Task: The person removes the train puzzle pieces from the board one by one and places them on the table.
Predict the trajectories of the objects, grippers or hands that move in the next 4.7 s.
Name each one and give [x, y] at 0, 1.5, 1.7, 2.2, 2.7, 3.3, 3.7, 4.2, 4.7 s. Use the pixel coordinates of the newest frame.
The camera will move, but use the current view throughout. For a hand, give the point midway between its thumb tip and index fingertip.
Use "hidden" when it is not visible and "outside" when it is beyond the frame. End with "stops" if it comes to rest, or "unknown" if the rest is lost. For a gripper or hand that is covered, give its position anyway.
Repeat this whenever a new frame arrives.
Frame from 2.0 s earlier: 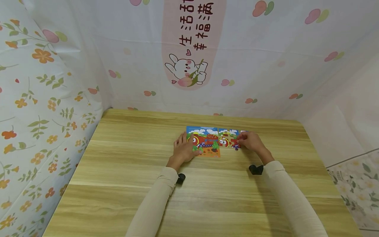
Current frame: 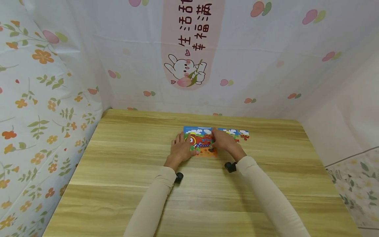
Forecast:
red and green edge puzzle piece: [210, 139] [210, 138] [209, 139] [210, 139] [223, 133] [241, 136] [245, 140] stops
right hand: [213, 143] [212, 144] [212, 144] [213, 141] [223, 133] [240, 134] [251, 140] [253, 143] [253, 144]

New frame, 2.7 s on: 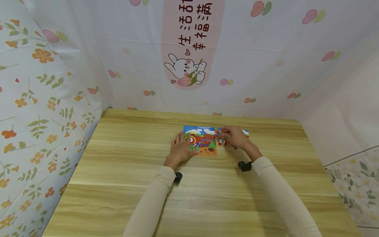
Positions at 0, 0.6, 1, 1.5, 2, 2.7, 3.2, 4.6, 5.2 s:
red and green edge puzzle piece: [223, 133] [241, 136] [245, 140] [246, 142] [245, 143] [245, 142] [245, 143] hidden [246, 143]
right hand: [223, 132] [240, 134] [251, 140] [252, 142] [253, 143] [253, 145] [253, 147] [229, 143] [202, 145]

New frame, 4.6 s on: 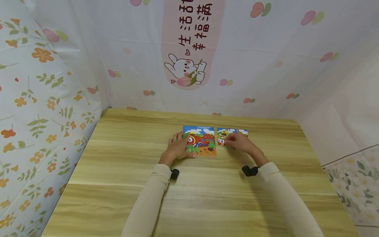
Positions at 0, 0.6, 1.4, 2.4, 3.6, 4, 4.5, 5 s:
green cactus corner puzzle piece: [191, 149] [191, 149] [191, 149] [210, 143] [224, 152] stops
right hand: [228, 143] [201, 145] [195, 146] [216, 141] [231, 150] [230, 151] [229, 150] [225, 147]

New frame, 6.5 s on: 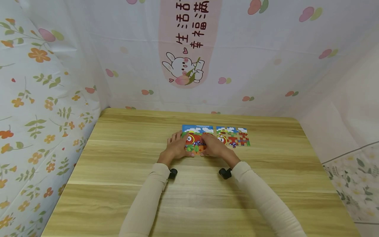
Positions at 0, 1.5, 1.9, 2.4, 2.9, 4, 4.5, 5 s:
orange, green and purple edge puzzle piece: [198, 148] [209, 142] [221, 146] [232, 147] [238, 151] [235, 151] stops
right hand: [202, 150] [218, 140] [228, 142] [239, 145] [244, 149] [241, 149] [242, 150] [238, 147]

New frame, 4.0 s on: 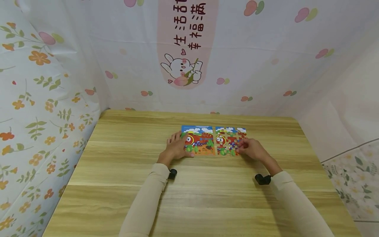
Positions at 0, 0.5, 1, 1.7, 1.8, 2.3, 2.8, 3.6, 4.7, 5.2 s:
orange corner puzzle piece: [209, 149] [209, 149] [209, 149] [209, 149] [209, 149] [209, 149] [208, 149] [208, 148] [224, 146] [236, 148]
right hand: [240, 149] [241, 150] [237, 147] [216, 146] [213, 147] [209, 150] [209, 151] [209, 150] [226, 144] [240, 143]

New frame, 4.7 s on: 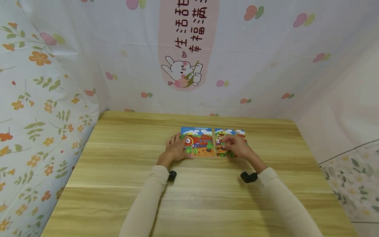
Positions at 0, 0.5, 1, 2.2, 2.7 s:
orange corner puzzle piece: [223, 147] [235, 149] [244, 151] stops
right hand: [225, 146] [239, 145] [248, 148] [250, 151] [250, 152]

